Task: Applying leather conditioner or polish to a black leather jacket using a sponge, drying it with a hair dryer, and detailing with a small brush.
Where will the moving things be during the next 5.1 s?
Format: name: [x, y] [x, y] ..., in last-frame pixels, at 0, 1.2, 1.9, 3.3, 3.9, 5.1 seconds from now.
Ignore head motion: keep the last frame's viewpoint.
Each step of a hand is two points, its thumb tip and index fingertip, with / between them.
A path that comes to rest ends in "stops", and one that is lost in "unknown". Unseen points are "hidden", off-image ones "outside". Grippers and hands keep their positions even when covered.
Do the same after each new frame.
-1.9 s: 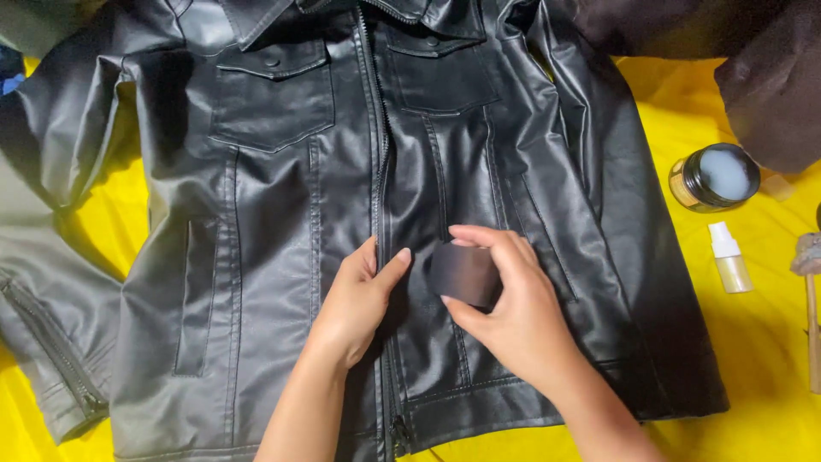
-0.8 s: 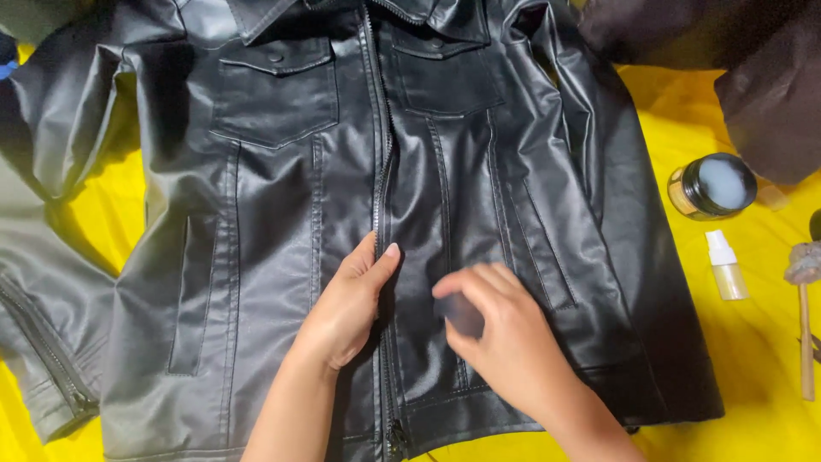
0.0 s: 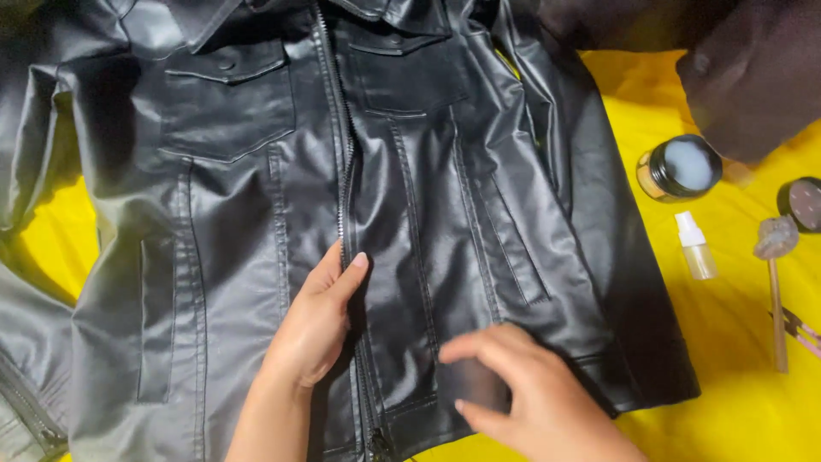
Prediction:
black sponge pad: [472, 384] [607, 373] [601, 373] [429, 146] [397, 181] [429, 309]
left hand: [365, 255]/[386, 236] [315, 312]/[335, 263] [313, 267]/[296, 219] [368, 159]/[371, 118] [363, 165]/[366, 123] [363, 164]/[367, 121]
right hand: [467, 405]/[446, 361] [599, 390]/[594, 325] [594, 391]/[589, 323] [426, 167]/[420, 128] [418, 190]/[397, 178] [454, 323]/[421, 315]

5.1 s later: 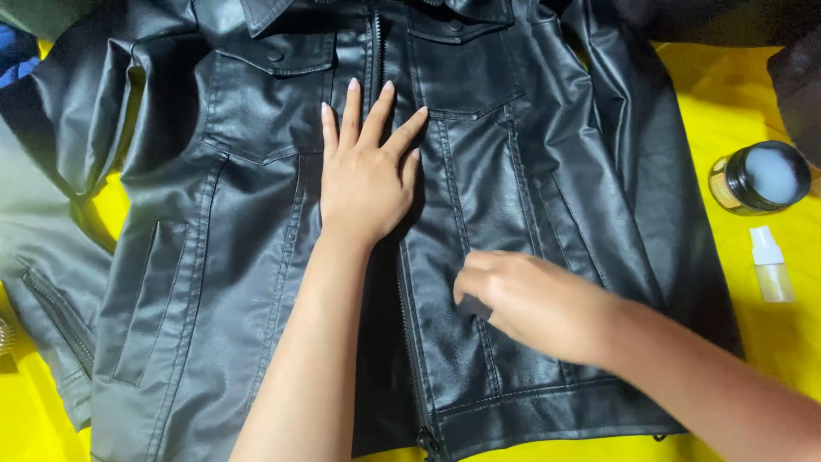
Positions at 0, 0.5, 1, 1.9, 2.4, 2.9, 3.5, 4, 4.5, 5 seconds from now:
black sponge pad: [473, 307] [461, 167] [454, 155] [689, 171] outside [756, 163] [767, 149] [768, 162] [746, 188] [705, 238]
left hand: [417, 153]/[425, 109] [416, 152]/[424, 110] [418, 151]/[426, 109] [416, 147]/[421, 110] [432, 223]/[433, 187] [429, 231]/[427, 195] [430, 229]/[427, 192] [431, 228]/[428, 192] [430, 230]/[428, 193] [423, 228]/[426, 192]
right hand: [498, 324]/[466, 311] [466, 185]/[450, 180] [476, 169]/[446, 138] outside [795, 186]/[794, 166] [760, 174]/[744, 160] [754, 161]/[760, 147] [756, 176]/[758, 154] outside [699, 251]/[678, 214]

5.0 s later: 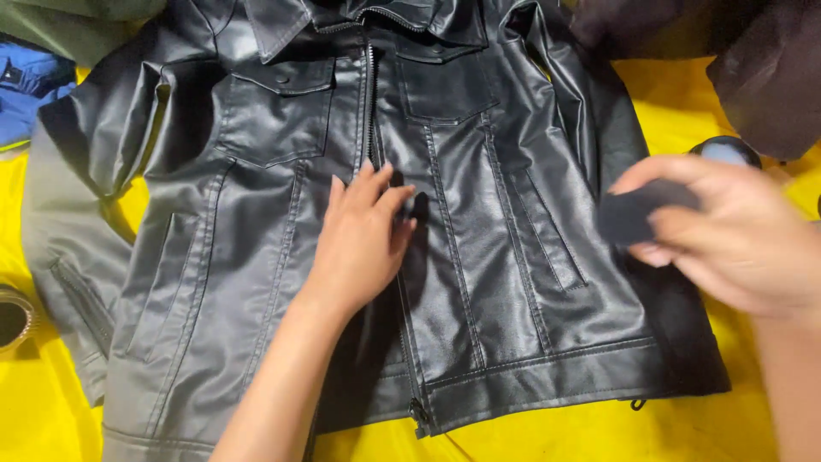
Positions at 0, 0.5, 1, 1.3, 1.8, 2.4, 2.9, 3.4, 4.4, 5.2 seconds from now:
black sponge pad: [645, 213] [458, 219] [426, 120] [437, 186] [459, 305] [488, 365] [442, 180] [413, 154] [458, 332] [666, 291]
left hand: [407, 221]/[410, 190] [401, 196]/[386, 148] [398, 193]/[385, 148] [397, 194]/[387, 147] [396, 194]/[386, 151] [396, 192]/[387, 147] [394, 195]/[384, 150] [383, 183]/[387, 149] [382, 186]/[383, 149] [376, 183]/[386, 151]
right hand: [643, 225]/[622, 194] [454, 238]/[446, 226] [436, 127]/[427, 114] [445, 174]/[433, 164] [459, 306]/[451, 285] [488, 367]/[475, 360] [447, 212]/[437, 176] [407, 168]/[422, 137] [451, 352]/[434, 345] [441, 280]/[415, 267]

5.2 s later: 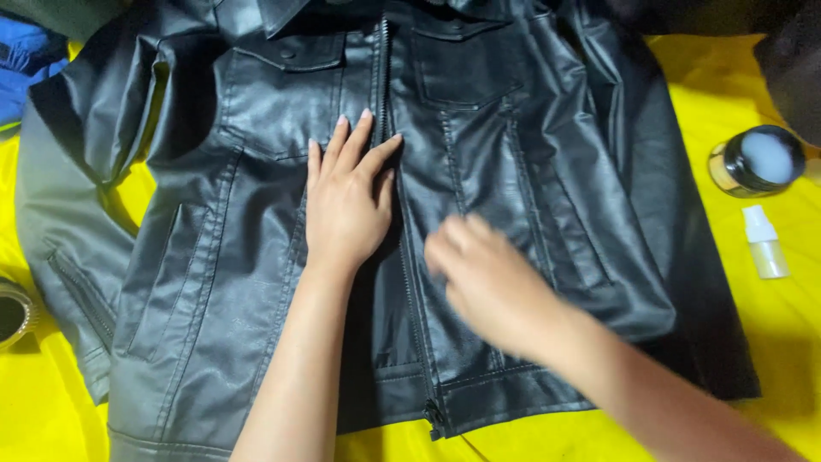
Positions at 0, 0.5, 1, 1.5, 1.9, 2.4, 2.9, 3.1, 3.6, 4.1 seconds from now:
black sponge pad: [701, 296] outside [811, 192] [775, 167] stops
wooden brush with fluffy gray tip: outside outside outside outside [728, 277] [503, 245] [512, 189] [494, 196] [490, 201] [504, 191]
black leather jacket: [391, 212] [391, 212] [391, 212] [391, 212] [395, 211] [399, 210] [398, 191] stops
left hand: [389, 174]/[399, 139] [390, 172]/[397, 138] [389, 173]/[396, 136] [390, 176]/[397, 139] [386, 189]/[396, 160] [434, 228]/[386, 185] [424, 173]/[432, 168] [415, 180]/[432, 174] [419, 178]/[430, 169] [412, 182]/[418, 174]
right hand: [457, 278]/[430, 264] outside [805, 173]/outside unknown

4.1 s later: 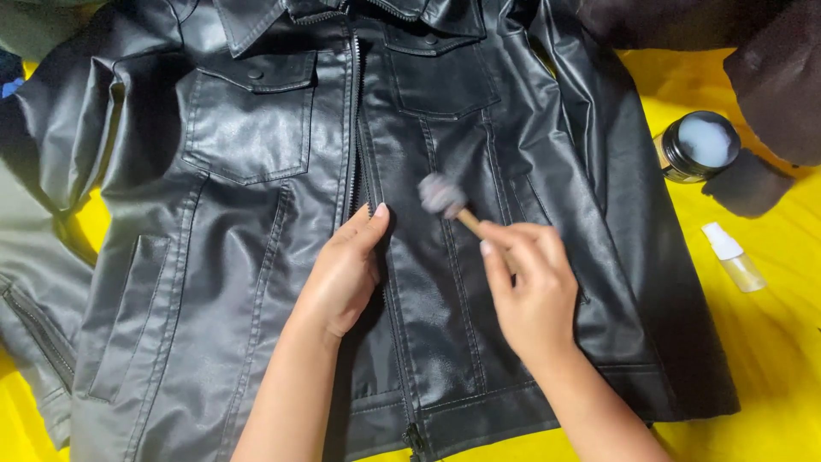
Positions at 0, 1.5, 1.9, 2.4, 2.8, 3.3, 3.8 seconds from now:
wooden brush with fluffy gray tip: [472, 225] [430, 212] [489, 209] [460, 310] [417, 245] [486, 201] [462, 292]
left hand: [384, 207]/[393, 196] [417, 218]/[418, 196] [414, 221]/[413, 187] [393, 212]/[378, 197] [339, 188]/[399, 206] [336, 177]/[404, 176] [331, 179]/[411, 188]
right hand: [488, 244]/[480, 227] [440, 239]/[431, 210] [505, 235]/[493, 212] [483, 339]/[468, 313] [437, 273]/[427, 254] [503, 224]/[492, 209] [483, 326]/[473, 306]

